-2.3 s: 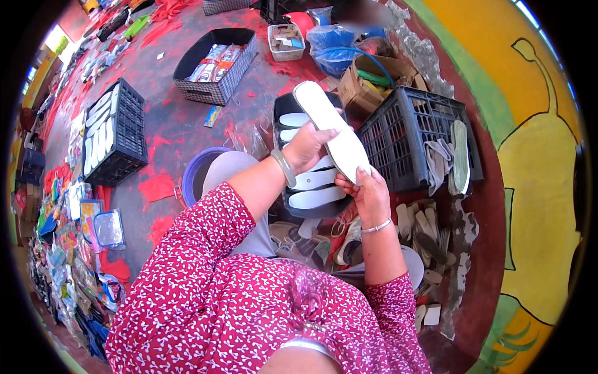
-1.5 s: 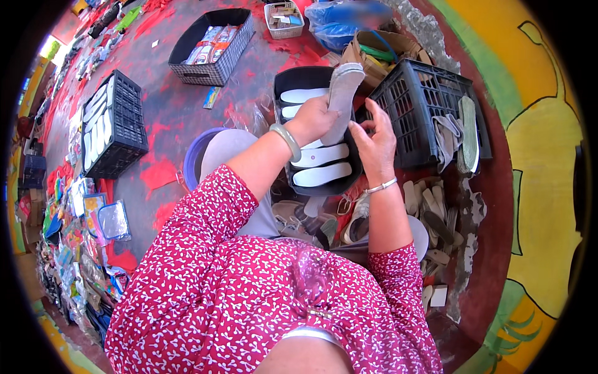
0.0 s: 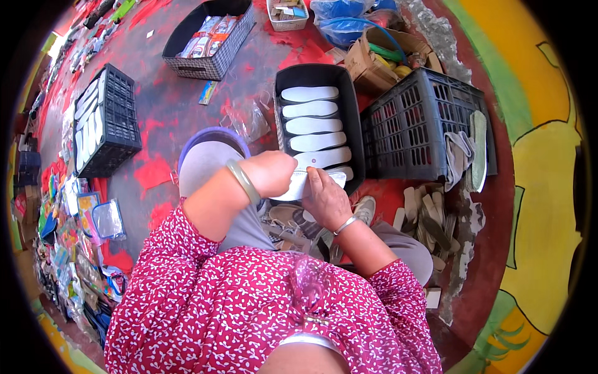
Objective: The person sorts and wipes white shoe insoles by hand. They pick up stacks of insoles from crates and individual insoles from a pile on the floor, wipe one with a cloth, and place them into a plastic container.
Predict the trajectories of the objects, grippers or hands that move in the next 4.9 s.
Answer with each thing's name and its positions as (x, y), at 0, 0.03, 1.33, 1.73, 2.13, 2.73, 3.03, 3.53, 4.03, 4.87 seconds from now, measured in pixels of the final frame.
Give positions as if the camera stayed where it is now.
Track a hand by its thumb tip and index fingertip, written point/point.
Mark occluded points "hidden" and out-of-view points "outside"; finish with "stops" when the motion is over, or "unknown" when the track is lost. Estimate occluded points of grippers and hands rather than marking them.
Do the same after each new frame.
stack of white insoles: (304, 184) (302, 183) (317, 146) (316, 144) stops
stack of white insoles with grey-green backs: (478, 150) (478, 150) (478, 150) (478, 150) (478, 150) (476, 142) (505, 151) (494, 153) (477, 150) (475, 149)
left hand: (284, 180)/(285, 171) (282, 181)/(283, 172) (304, 195)/(302, 189) (303, 198)/(302, 193) (309, 193)/(304, 185) (318, 198)/(316, 191) (319, 195)/(317, 187) stops
right hand: (311, 196)/(313, 166) (311, 195)/(312, 165) (313, 151)/(316, 142) (315, 151)/(316, 138) (385, 140)/(385, 135) (464, 166)/(480, 163) (502, 185)/(502, 182) (497, 185)/(499, 182) (475, 165)/(488, 171) (472, 167)/(479, 169)

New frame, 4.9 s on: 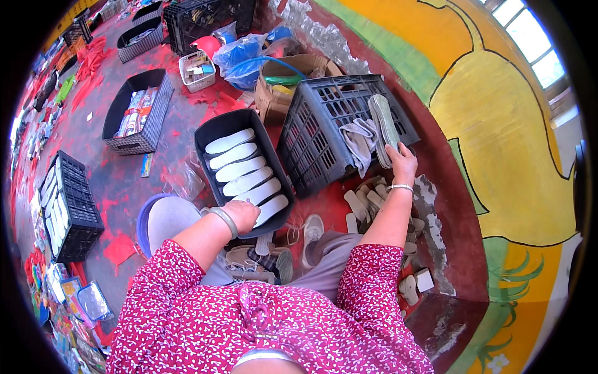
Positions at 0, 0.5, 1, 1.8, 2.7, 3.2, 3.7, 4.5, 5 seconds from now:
stack of white insoles with grey-green backs: (384, 128) (390, 129) (386, 130) (389, 129) (415, 122) (436, 109) (415, 113) (362, 49) (263, 113)
single white insole: hidden hidden hidden hidden (382, 134) (389, 170) (377, 168) (372, 111) (369, 123)
left hand: (253, 223)/(249, 218) (251, 222)/(249, 218) (253, 223)/(249, 217) (254, 223)/(250, 217) (255, 217)/(252, 211) (254, 218)/(252, 211) (253, 219)/(250, 216) (257, 217)/(254, 213) (249, 152)/(257, 148)
right hand: (387, 145)/(399, 143) (403, 141)/(402, 145) (397, 144)/(404, 139) (403, 146)/(410, 145) (413, 145)/(412, 143) (423, 144)/(420, 136) (411, 138)/(412, 136) (379, 71)/(378, 70) (298, 153)/(293, 144)

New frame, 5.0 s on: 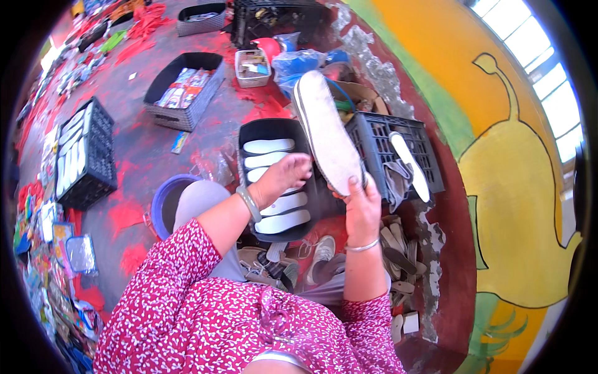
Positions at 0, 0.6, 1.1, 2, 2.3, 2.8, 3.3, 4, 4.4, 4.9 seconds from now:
stack of white insoles with grey-green backs: (328, 132) (299, 177) (311, 204) (310, 199) (308, 197) (309, 199) (307, 195) (307, 191) (306, 186) (292, 166)
left hand: (306, 163)/(310, 161) (307, 180)/(314, 173) (322, 203)/(328, 196) (311, 183)/(328, 198) (311, 180)/(327, 196) (317, 186)/(327, 203) (311, 185)/(326, 198) (314, 188)/(322, 188) (306, 176)/(318, 180) (284, 152)/(316, 160)
right hand: (353, 177)/(348, 168) (323, 189)/(335, 172) (328, 186)/(335, 169) (336, 177)/(333, 168) (337, 175)/(331, 168) (334, 175)/(332, 173) (339, 173)/(332, 173) (335, 171)/(333, 168) (339, 177)/(334, 172) (361, 176)/(356, 168)

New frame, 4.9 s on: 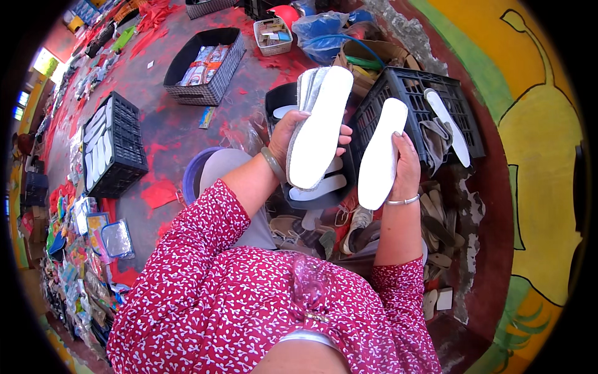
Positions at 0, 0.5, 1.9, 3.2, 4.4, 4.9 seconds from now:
stack of white insoles with grey-green backs: (318, 126) (342, 150) (341, 150) (343, 134) (318, 127) (357, 154)
left hand: (307, 111)/(344, 118) (353, 153)/(356, 141) (341, 141)/(343, 135) (298, 96)/(317, 100) (333, 141)/(335, 125) (355, 188)/(360, 154)
right hand: (395, 135)/(390, 126) (362, 138)/(359, 131) (354, 140)/(360, 132) (391, 144)/(383, 140) (351, 144)/(352, 132) (347, 147)/(367, 127)

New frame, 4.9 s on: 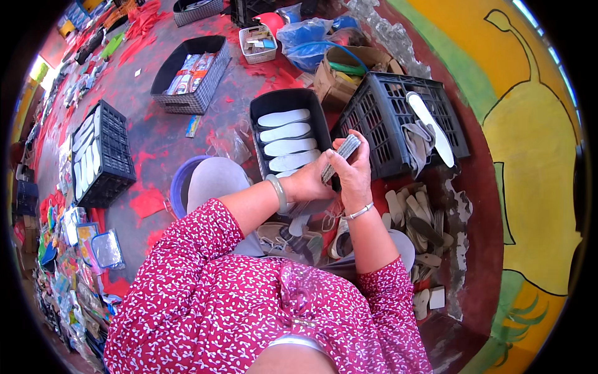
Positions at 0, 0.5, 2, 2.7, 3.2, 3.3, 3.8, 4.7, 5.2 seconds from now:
stack of white insoles with grey-green backs: (340, 159) (333, 174) (327, 154) (326, 157) (315, 139) (315, 140) (268, 111) (308, 121) (281, 112)
small stack of white insoles with grey backs: hidden hidden hidden hidden (339, 154) (335, 156) (352, 152) (322, 153) (304, 128)
left hand: (339, 193)/(344, 159) (343, 185)/(344, 175) (325, 152)/(335, 155) (334, 171)/(339, 159) (315, 154)/(334, 141) (319, 160)/(331, 144) (282, 127)/(279, 115) (320, 142)/(324, 129) (303, 126)/(302, 112)
right hand: (330, 153)/(350, 133) (348, 142)/(363, 129) (340, 149)/(337, 140) (335, 154)/(335, 139) (351, 145)/(342, 138) (349, 145)/(340, 137) (363, 145)/(369, 132) (344, 137)/(337, 125) (335, 140)/(329, 134)

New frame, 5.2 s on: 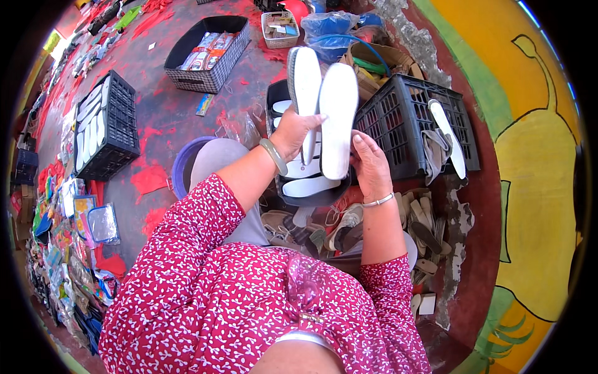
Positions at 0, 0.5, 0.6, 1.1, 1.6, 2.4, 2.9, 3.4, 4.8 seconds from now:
stack of white insoles with grey-green backs: (305, 101) (323, 103) (323, 102) (232, 80) (259, 90) (273, 93) (298, 96) (311, 135) (316, 129)
small stack of white insoles with grey backs: (337, 121) (341, 112) (340, 112) (314, 146) (309, 187) (310, 186) (297, 183) stops
left hand: (326, 118)/(326, 104) (332, 128)/(324, 110) (333, 129)/(325, 113) (260, 79)/(254, 75) (281, 91)/(278, 83) (294, 102)/(292, 94) (312, 110)/(322, 97) (317, 117)/(329, 104) (314, 103)/(322, 98)
right hand: (357, 136)/(351, 130) (327, 149)/(349, 131) (327, 147)/(346, 130) (336, 161)/(338, 151) (315, 189)/(313, 183) (318, 187)/(314, 180) (318, 130)/(315, 124) (320, 170)/(311, 163) (325, 171)/(343, 136)

